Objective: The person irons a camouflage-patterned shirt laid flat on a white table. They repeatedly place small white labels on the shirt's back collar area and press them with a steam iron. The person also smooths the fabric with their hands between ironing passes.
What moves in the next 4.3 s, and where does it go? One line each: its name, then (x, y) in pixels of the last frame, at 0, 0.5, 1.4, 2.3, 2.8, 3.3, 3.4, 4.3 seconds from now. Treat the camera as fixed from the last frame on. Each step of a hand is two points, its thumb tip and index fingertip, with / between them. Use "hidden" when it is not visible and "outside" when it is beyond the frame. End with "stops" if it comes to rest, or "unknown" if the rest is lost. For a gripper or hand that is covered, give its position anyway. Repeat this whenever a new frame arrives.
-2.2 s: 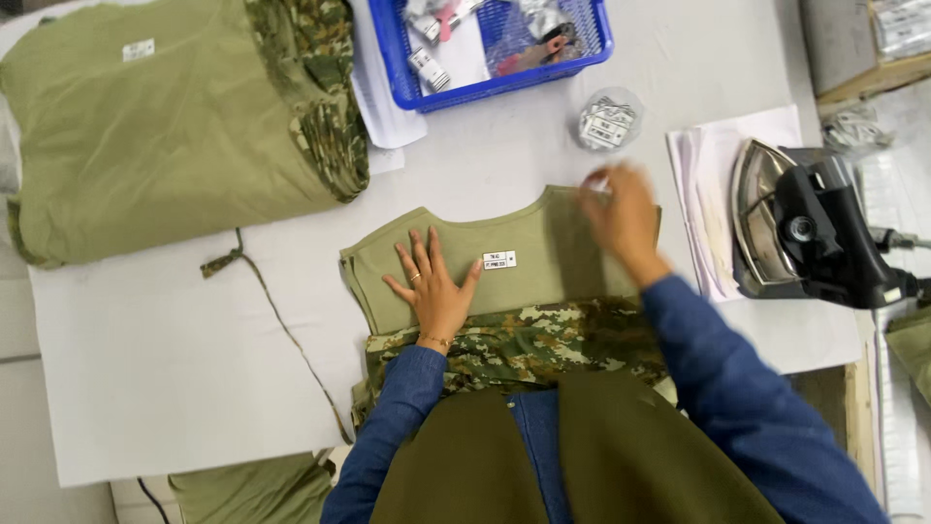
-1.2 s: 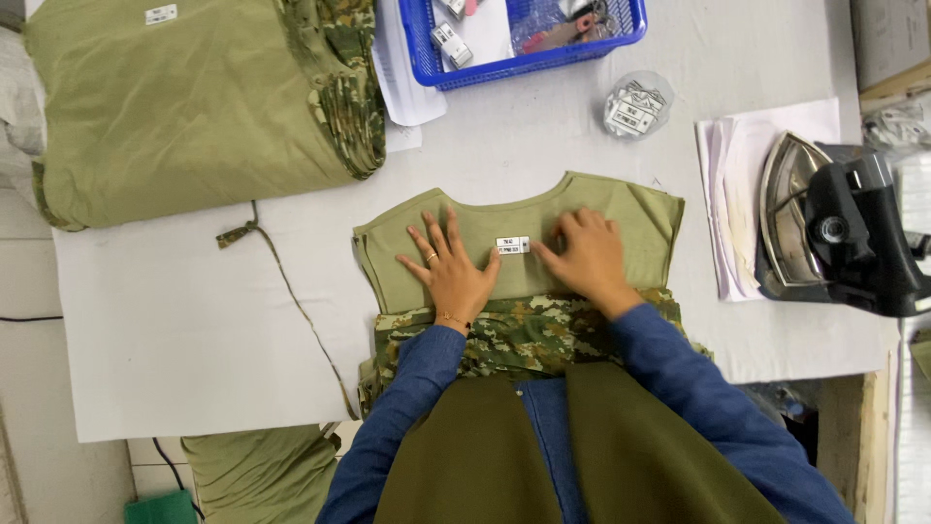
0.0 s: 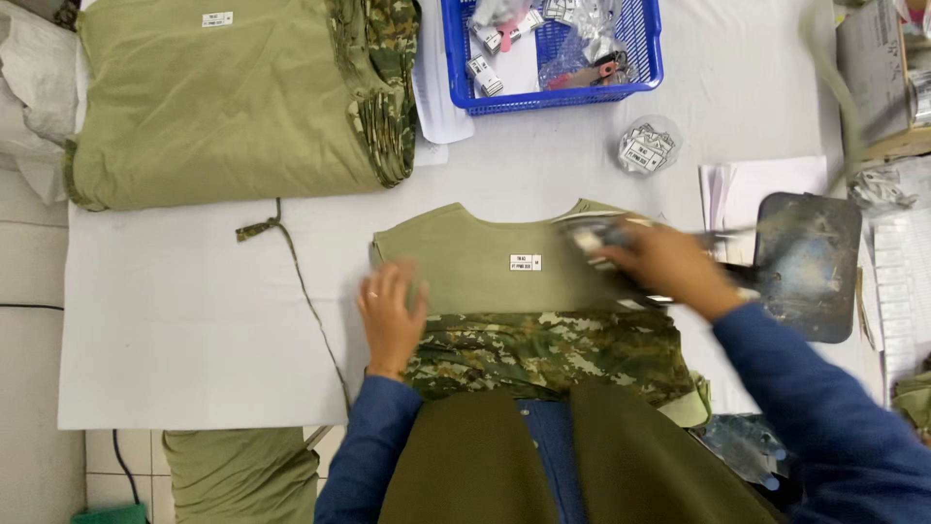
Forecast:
black steam iron: (640, 262) (825, 284) stops
olive and camouflage shirt panel: hidden (519, 358) (512, 295) (526, 276) (530, 272) (523, 270) stops
left hand: (424, 284)/(412, 276) (507, 351)/(502, 348) (431, 275)/(416, 265) (446, 223)/(441, 227) (477, 243)/(467, 232) (463, 248)/(439, 214) (464, 249)/(439, 214) (504, 267)/(459, 229)
right hand: (590, 261)/(606, 248) (763, 241)/(792, 230) (583, 347)/(595, 310) (626, 236)/(621, 230) (620, 236)/(636, 225) (638, 161)/(648, 148) (641, 156)/(649, 147) (532, 266)/(559, 250)

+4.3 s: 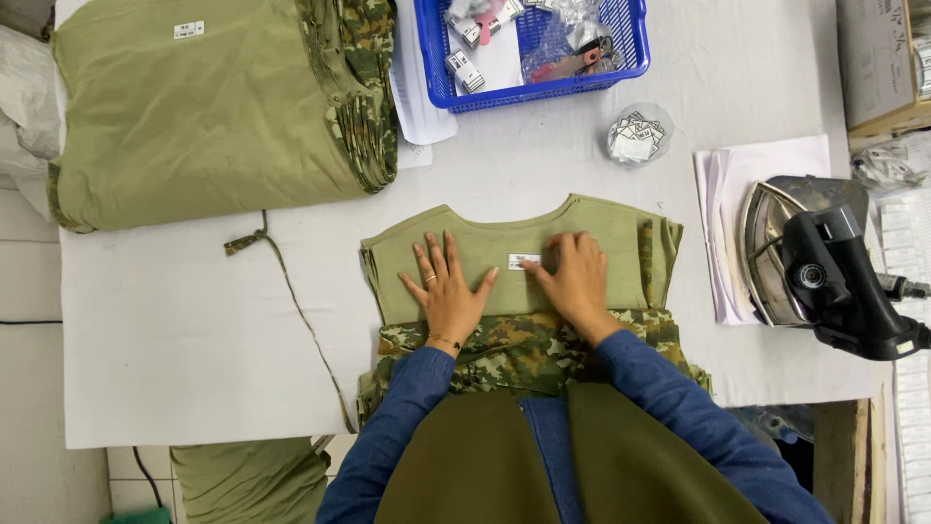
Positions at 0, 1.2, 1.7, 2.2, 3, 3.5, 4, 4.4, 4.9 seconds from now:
black steam iron: (825, 269) (825, 269) (808, 265) (486, 273) (824, 270) stops
olive and camouflage shirt panel: hidden hidden hidden hidden hidden (529, 355) (510, 297) (515, 271) (516, 270)
left hand: (495, 271)/(447, 234) (484, 271)/(446, 234) (399, 257)/(374, 232) (370, 262)/(360, 245) (398, 271)/(379, 253) (496, 353)/(509, 337) (416, 298)/(409, 281) (418, 242)/(410, 242) (429, 238)/(402, 227)
right hand: (524, 267)/(552, 249) (539, 273)/(563, 246) (776, 228)/(810, 209) (439, 306)/(422, 265) (717, 256)/(746, 231) (559, 378)/(550, 354) (624, 317)/(610, 295) (616, 230)/(623, 224) (605, 242)/(616, 220)

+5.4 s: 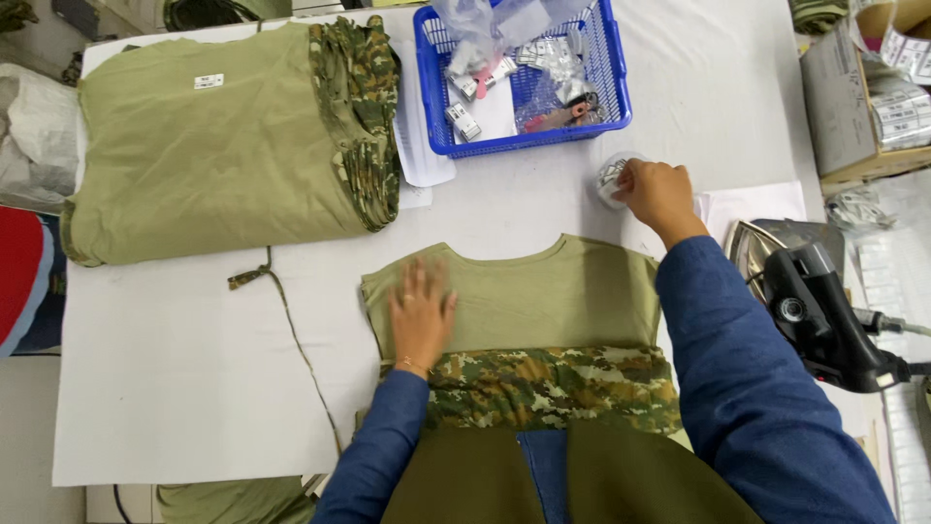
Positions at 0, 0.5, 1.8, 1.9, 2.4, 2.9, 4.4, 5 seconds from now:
black steam iron: (807, 309) (807, 309) (807, 309) (807, 309) (795, 301) (496, 305) (795, 308) (795, 308)
olive and camouflage shirt panel: hidden hidden hidden hidden hidden hidden (537, 395) (510, 403)
left hand: (454, 294)/(440, 260) (523, 316)/(532, 301) (494, 312)/(444, 262) (497, 311)/(445, 262) (401, 291)/(377, 268) (365, 296)/(367, 277) (522, 411)/(522, 404) (423, 411)/(425, 410)
right hand: (620, 198)/(626, 184) (522, 299)/(529, 288) (520, 304)/(543, 293) (519, 303)/(541, 292) (782, 254)/(822, 259) (446, 340)/(456, 301) (560, 404)/(560, 402) (603, 418)/(608, 408)

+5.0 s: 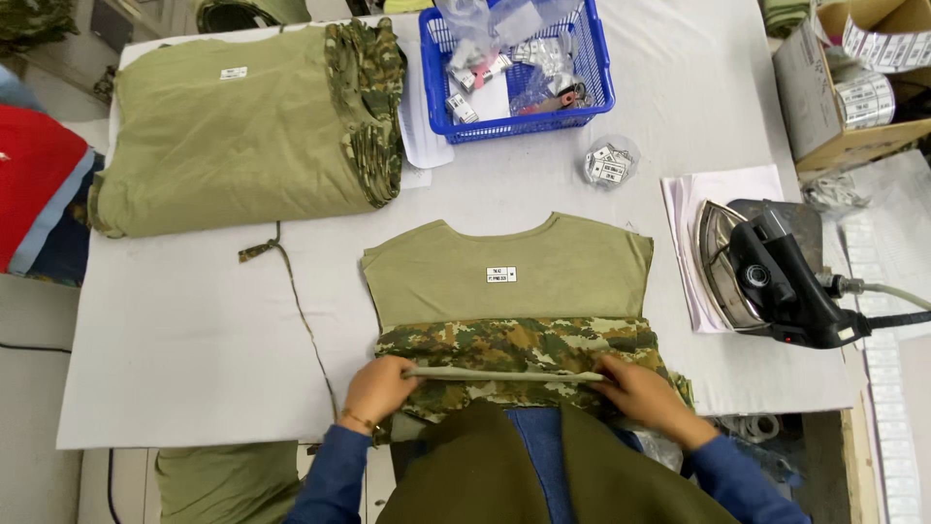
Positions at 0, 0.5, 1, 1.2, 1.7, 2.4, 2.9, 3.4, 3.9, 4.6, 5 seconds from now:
black steam iron: (768, 277) (768, 277) (768, 277) (768, 277) (768, 277) (768, 277) (768, 277) (768, 277) (768, 277) (529, 258) (599, 250)
olive and camouflage shirt panel: (503, 376) (503, 282) stops
left hand: (419, 379)/(421, 380) (418, 246)/(411, 243) (477, 290)/(466, 256) (451, 260)/(430, 235) (451, 270)/(434, 238) (451, 270)/(435, 237) (473, 267)/(432, 238) (488, 276)/(442, 236) (452, 266)/(426, 240) (381, 263)/(373, 243) (378, 265)/(371, 246)
right hand: (592, 387)/(597, 379) (597, 238)/(593, 225) (551, 309)/(555, 259) (557, 267)/(570, 231) (616, 181)/(618, 172) (515, 273)/(511, 257) (518, 275)/(543, 258) (520, 276)/(544, 260) (659, 237)/(684, 235) (487, 279)/(489, 246) (560, 260)/(575, 234)

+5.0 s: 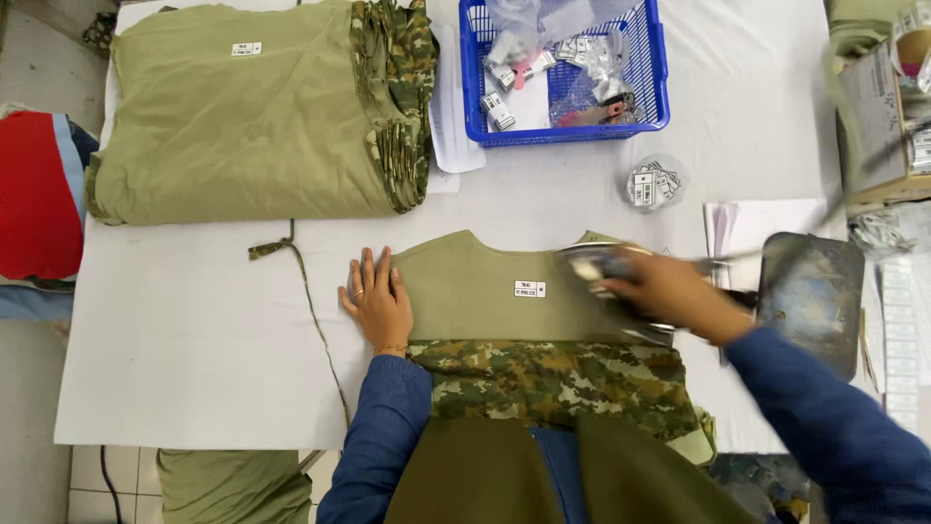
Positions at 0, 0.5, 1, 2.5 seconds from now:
black steam iron: (640, 288) (807, 320) (814, 332) (814, 332)
olive and camouflage shirt panel: hidden hidden (544, 388) (526, 299)
left hand: (395, 273)/(388, 252) (407, 278)/(403, 258) (532, 393)/(532, 376) (446, 252)/(430, 248)
right hand: (594, 292)/(611, 262) (773, 286)/(839, 263) (541, 405)/(561, 388) (629, 254)/(646, 236)

